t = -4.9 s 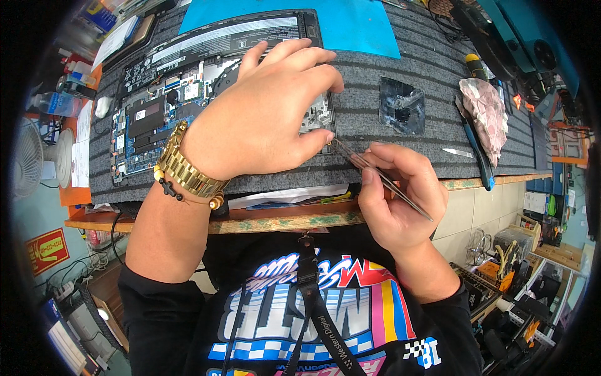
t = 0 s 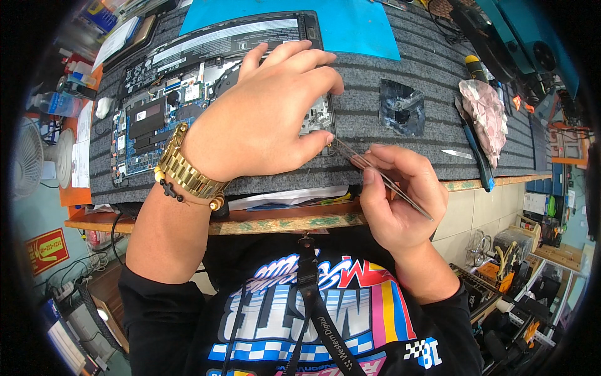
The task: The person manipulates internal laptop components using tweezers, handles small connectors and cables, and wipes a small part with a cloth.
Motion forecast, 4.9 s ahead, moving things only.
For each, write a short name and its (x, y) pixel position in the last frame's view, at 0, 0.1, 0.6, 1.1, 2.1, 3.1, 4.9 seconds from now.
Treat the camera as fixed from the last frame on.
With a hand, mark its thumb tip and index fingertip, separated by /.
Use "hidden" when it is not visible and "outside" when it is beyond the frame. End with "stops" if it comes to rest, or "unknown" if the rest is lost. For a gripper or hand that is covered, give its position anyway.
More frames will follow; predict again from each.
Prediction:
metal tweezers: (385, 180) (386, 177) (403, 167) (400, 180) (387, 177) stops
left hand: (316, 129)/(332, 87) (316, 128)/(332, 87) (302, 90)/(315, 66) (288, 107)/(291, 94) (289, 123)/(298, 109) unknown
right hand: (366, 170)/(376, 150) (368, 168)/(377, 148) (390, 166)/(393, 149) (382, 175)/(383, 164) (370, 178)/(372, 162) stops

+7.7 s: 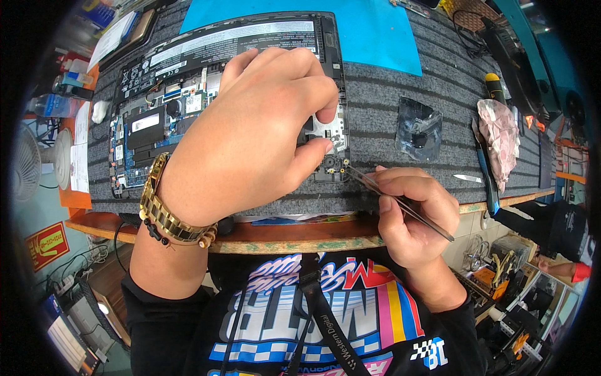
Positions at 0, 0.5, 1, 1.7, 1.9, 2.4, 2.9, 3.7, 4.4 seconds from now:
open laptop chassis: (223, 95) (223, 95) (223, 95) (223, 95) (223, 95) (223, 95) (223, 95) (210, 78) (222, 77)
metal tweezers: (400, 203) (400, 203) (408, 199) (420, 189) (422, 189) (425, 180) (436, 174) (411, 110) hidden
left hand: (310, 142)/(316, 116) (308, 141)/(315, 117) (306, 109)/(301, 94) (312, 98)/(312, 82) (275, 51)/(271, 32) (259, 19)/(243, 15) (86, 157)/(88, 133) (89, 135)/(102, 116) (88, 152)/(97, 136)

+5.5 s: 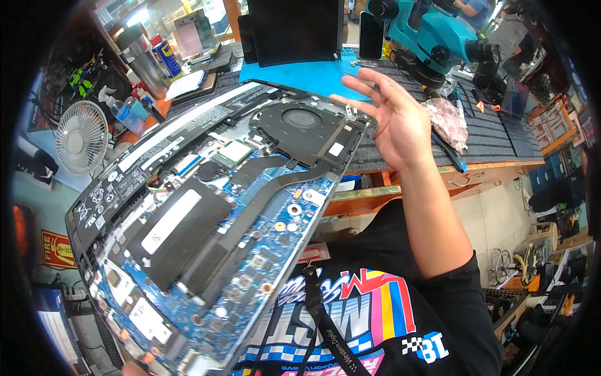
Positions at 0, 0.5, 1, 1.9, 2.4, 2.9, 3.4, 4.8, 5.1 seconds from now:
open laptop chassis: (224, 164) (230, 169) (243, 173) (256, 148) (272, 128) (260, 131) (260, 128) (258, 140) (257, 139)
metal tweezers: hidden hidden hidden hidden hidden hidden (352, 134) (422, 154) (419, 155)
left hand: (106, 302)/(89, 268) (132, 301)/(106, 262) (152, 297)/(116, 254) (161, 212)/(170, 169) (195, 149)/(209, 145) (188, 153)/(194, 155) (191, 141)/(184, 170) (304, 87)/(284, 84) (309, 89)/(282, 83)
right hand: (383, 79)/(360, 75) (372, 75)/(349, 73) (357, 74)/(334, 72) (413, 107)/(396, 94) (402, 121)/(393, 105) (373, 133)/(365, 116) (343, 140)/(341, 118) (419, 158)/(418, 141) (414, 159)/(415, 146)

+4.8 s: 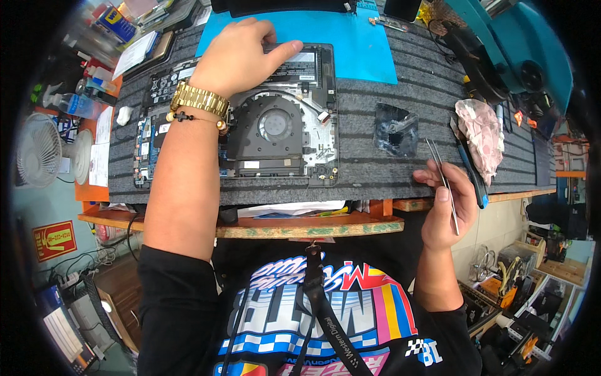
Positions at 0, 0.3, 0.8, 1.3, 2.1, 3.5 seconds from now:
metal tweezers: (445, 184) (442, 186) (436, 196) (433, 199) (445, 180) (436, 174)
left hand: (294, 49)/(267, 41) (302, 52)/(264, 39) (295, 47)/(259, 36) (295, 33)/(262, 22) (316, 22)/(264, 8) (306, 21)/(257, 11)
right hand: (439, 189)/(445, 165) (433, 187)/(440, 171) (449, 195)/(445, 178) (423, 199)/(427, 187) (434, 178)/(441, 167) (437, 184)/(444, 168)

